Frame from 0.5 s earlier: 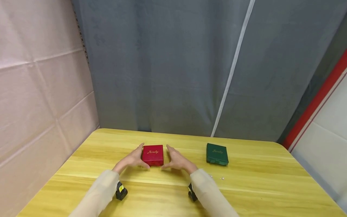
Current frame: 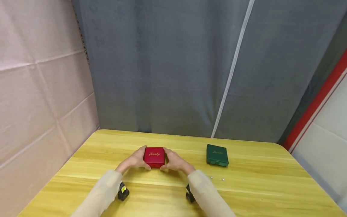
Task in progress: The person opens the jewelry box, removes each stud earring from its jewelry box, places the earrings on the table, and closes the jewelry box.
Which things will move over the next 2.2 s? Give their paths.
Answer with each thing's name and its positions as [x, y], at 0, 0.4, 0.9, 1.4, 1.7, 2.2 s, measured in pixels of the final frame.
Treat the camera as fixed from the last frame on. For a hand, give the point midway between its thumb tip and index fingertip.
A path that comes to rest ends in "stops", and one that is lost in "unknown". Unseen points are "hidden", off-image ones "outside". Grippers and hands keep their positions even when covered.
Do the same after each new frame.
red jewelry box lid: [155, 156] [159, 159] [167, 163] [173, 168] [176, 173] hidden
red jewelry box base with black insert: [155, 161] [159, 164] [167, 168] [173, 174] [176, 178] hidden
left hand: [148, 158] [153, 161] [161, 164] [167, 171] [170, 175] unknown
right hand: [160, 159] [164, 162] [170, 166] [176, 172] [180, 177] unknown

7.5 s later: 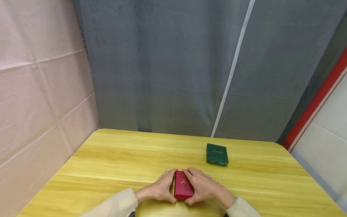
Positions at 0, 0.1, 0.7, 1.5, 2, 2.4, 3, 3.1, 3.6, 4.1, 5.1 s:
right hand: [183, 187] [183, 187] [186, 188] [188, 188] [192, 188] [192, 189] [192, 188] [192, 188] [192, 188] [193, 187] [195, 185]

